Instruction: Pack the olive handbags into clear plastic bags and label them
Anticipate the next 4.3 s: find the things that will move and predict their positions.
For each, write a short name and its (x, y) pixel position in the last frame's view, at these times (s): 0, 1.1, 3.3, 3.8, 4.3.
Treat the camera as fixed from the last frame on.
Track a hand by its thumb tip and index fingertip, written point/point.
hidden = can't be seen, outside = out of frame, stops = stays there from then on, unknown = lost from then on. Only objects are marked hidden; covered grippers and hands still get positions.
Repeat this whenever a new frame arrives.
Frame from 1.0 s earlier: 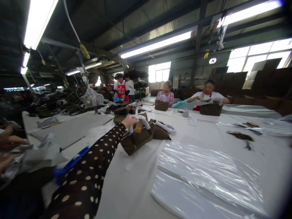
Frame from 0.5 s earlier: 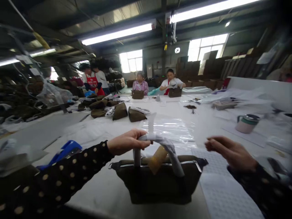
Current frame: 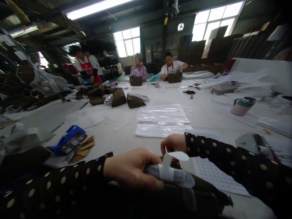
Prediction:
olive handbag with white-wrapped handles: (176, 200) (163, 210) hidden (168, 165) (165, 154)
left hand: (163, 189)/(163, 184) (155, 198)/(163, 193) unknown
right hand: (168, 158)/(164, 153) (183, 188)/(180, 186) unknown

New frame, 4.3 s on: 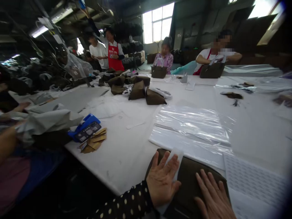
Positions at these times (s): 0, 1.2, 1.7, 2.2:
olive handbag with white-wrapped handles: (187, 186) (179, 164) stops
left hand: (177, 183)/(179, 162) (133, 125)/(132, 124) (152, 110)/(152, 110) (176, 133)/(180, 129)

